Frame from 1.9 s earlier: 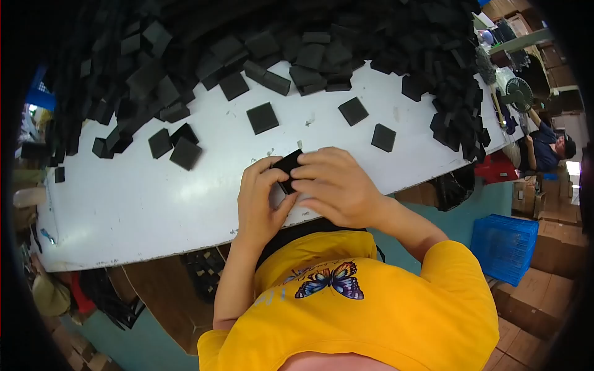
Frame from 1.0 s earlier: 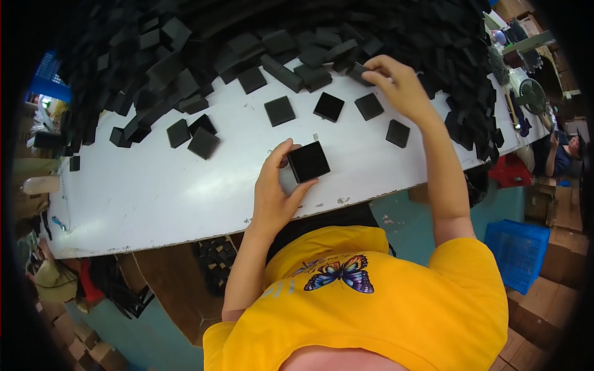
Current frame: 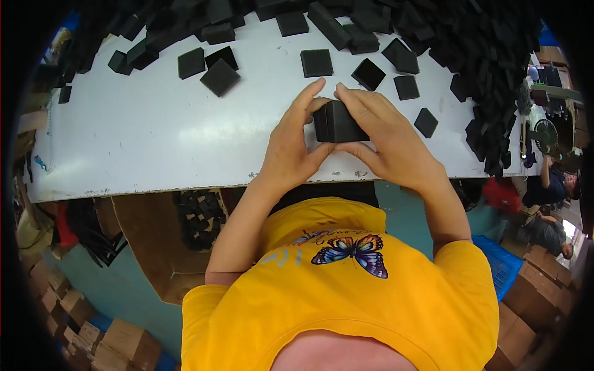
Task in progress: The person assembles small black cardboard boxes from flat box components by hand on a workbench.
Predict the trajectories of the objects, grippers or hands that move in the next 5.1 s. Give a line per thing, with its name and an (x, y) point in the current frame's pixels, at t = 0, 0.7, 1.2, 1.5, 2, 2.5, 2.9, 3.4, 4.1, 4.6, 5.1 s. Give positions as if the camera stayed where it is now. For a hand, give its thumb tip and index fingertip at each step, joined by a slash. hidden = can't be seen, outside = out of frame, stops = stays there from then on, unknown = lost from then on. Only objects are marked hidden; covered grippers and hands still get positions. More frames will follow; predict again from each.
black box lid: (348, 122) (335, 122) (340, 121) (337, 126) (343, 125) (343, 125) (343, 125) hidden hidden hidden hidden
black foam insert: (368, 74) (368, 74) (368, 74) (368, 74) (365, 74) (380, 75) (383, 127) (346, 123) (340, 127) (334, 125) (340, 127)
black box base: hidden hidden hidden hidden (133, 54) (266, 93) (362, 126) (343, 130) (348, 127) stops
black box lid: hidden hidden hidden hidden hidden hidden hidden hidden hidden (454, 90) (440, 89)
left hand: (334, 147)/(323, 84) (330, 145)/(324, 87) (327, 142)/(325, 88) (331, 151)/(345, 107) (144, 81)/(130, 66) (233, 84)/(255, 56) (357, 154)/(334, 53) (343, 152)/(342, 128) (350, 151)/(350, 117) (347, 149)/(325, 96) (348, 150)/(321, 93)
right hand: (342, 150)/(339, 89) (340, 148)/(329, 95) (335, 145)/(327, 102) (332, 157)/(337, 98) (366, 85)/(371, 74) (392, 89)/(395, 84) (401, 143)/(405, 129) (367, 153)/(373, 137) (422, 71)/(435, 59) (455, 93)/(461, 89) (438, 99)/(444, 82)

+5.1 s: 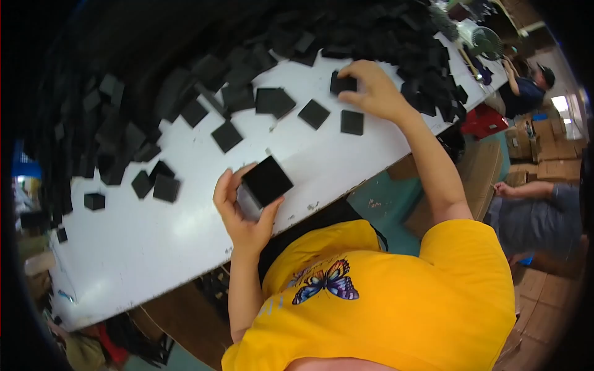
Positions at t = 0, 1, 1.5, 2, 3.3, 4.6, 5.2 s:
black box base: (266, 182) (255, 196) (254, 196) hidden hidden hidden hidden
black box lid: (343, 83) (270, 184) (266, 181) (265, 179) hidden hidden hidden
black box base: (166, 188) (166, 188) (166, 188) (166, 188) (213, 209) (248, 198) (246, 195)
black foam insert: (226, 136) (226, 136) (226, 136) (226, 136) (215, 160) (247, 197) (246, 194)
left hand: (282, 197)/(229, 170) (268, 200)/(258, 168) (271, 199)/(259, 173) (283, 196)/(260, 176) (222, 226)/(204, 234) (258, 206)/(227, 191) (256, 208)/(254, 195)
right hand: (347, 94)/(343, 75) (283, 199)/(261, 187) (280, 198)/(260, 189) (278, 201)/(258, 186) (220, 176)/(209, 165) (243, 189)/(237, 183) (320, 84)/(319, 74)

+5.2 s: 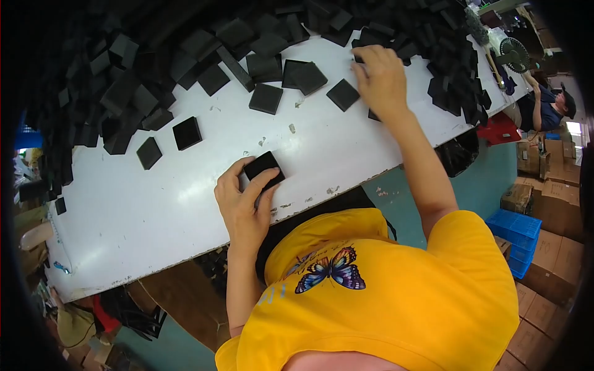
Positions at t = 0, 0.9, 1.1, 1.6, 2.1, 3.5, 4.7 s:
black box base: (264, 173) (274, 175) (262, 175) (262, 180) (214, 207) (134, 239) (134, 239)
black box lid: (362, 56) (264, 158) (270, 167) (264, 175) (212, 202) (133, 236) (133, 236)
black foam insert: (265, 98) (265, 98) (265, 98) (265, 98) (265, 98) (292, 114) (288, 170)
black box base: hidden hidden hidden hidden hidden (97, 129) (288, 173)
left hand: (273, 187)/(274, 173) (276, 189)/(226, 148) (276, 189)/(234, 148) (268, 192)/(244, 151) (221, 222)/(206, 200) (107, 122)/(97, 122) (294, 184)/(279, 166)
right hand: (354, 65)/(354, 55) (244, 152)/(244, 148) (254, 166)/(252, 159) (255, 162)/(249, 158) (258, 166)/(242, 147) (302, 119)/(304, 103) (288, 156)/(284, 150)

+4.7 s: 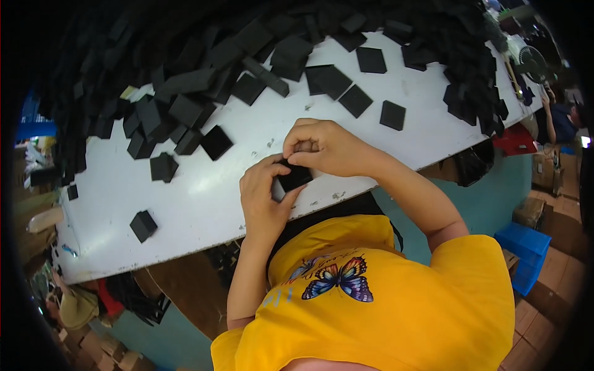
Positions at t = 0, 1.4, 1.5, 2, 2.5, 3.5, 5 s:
black box base: (294, 176) (285, 187) (293, 183) hidden hidden hidden hidden
black box lid: hidden (298, 177) (304, 177) (294, 172) (125, 224) hidden hidden
black foam insert: (216, 143) (216, 143) (216, 143) (216, 143) (216, 143) (234, 128) (269, 171)
black box base: hidden hidden hidden hidden hidden (115, 173) (269, 172)
left hand: (300, 186)/(285, 169) (299, 191)/(286, 153) (298, 191)/(290, 154) (301, 191)/(285, 153) (140, 228)/(115, 223) (131, 176)/(110, 171) (275, 191)/(266, 187)
right hand: (295, 159)/(291, 154) (315, 192)/(292, 177) (318, 190)/(295, 177) (312, 179)/(287, 168) (312, 168)/(295, 150) (254, 136)/(242, 135) (328, 89)/(334, 68)

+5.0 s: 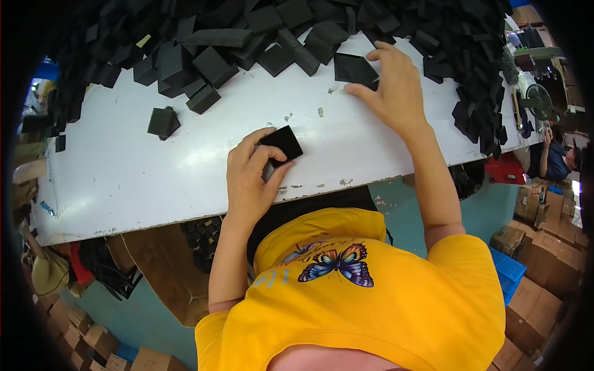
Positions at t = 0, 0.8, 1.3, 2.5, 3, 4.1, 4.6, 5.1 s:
black box base: (281, 147) (289, 146) (287, 155) (276, 158) (291, 151) hidden hidden hidden
black box lid: hidden (418, 48) (293, 137) (283, 151) (291, 147) hidden hidden hidden
black box base: hidden hidden hidden hidden (146, 81) (297, 146) stops
black foam insert: hidden hidden hidden hidden hidden (345, 84) (295, 146) (298, 144)
left hand: (285, 166)/(277, 160) (293, 168)/(260, 118) (294, 169)/(266, 116) (280, 167)/(261, 123) (179, 76)/(139, 50) (311, 163)/(288, 105) (309, 163)/(270, 111) (308, 162)/(292, 141)
right hand: (356, 77)/(368, 59) (411, 55)/(411, 36) (283, 126)/(281, 123) (287, 133)/(279, 118) (359, 101)/(361, 84) (344, 94)/(345, 68) (319, 163)/(304, 151) (310, 172)/(317, 161)

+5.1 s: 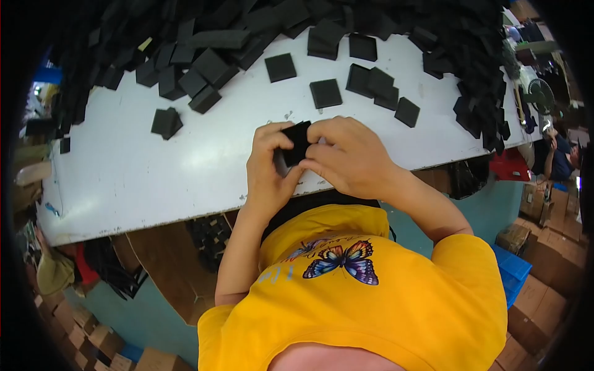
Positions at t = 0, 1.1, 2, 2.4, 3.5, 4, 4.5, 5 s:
black box base: (295, 146) (297, 149) (277, 149) (275, 152) hidden hidden hidden hidden
black box lid: (363, 47) (291, 126) (283, 144) (282, 147) (284, 146) hidden hidden hidden
black foam insert: (326, 93) (326, 93) (326, 93) (326, 93) (332, 95) (301, 142) stops
left hand: (308, 159)/(291, 137) (311, 158)/(252, 100) (304, 161)/(273, 107) (241, 156)/(219, 123) (321, 174)/(292, 96) (310, 163)/(291, 121) (310, 164)/(300, 141) (308, 163)/(285, 118)
right hand: (309, 167)/(316, 156) (276, 113)/(274, 114) (288, 133)/(282, 121) (289, 129)/(282, 116) (352, 95)/(346, 67) (305, 129)/(299, 113) (369, 88)/(371, 71) (367, 72)/(366, 50)

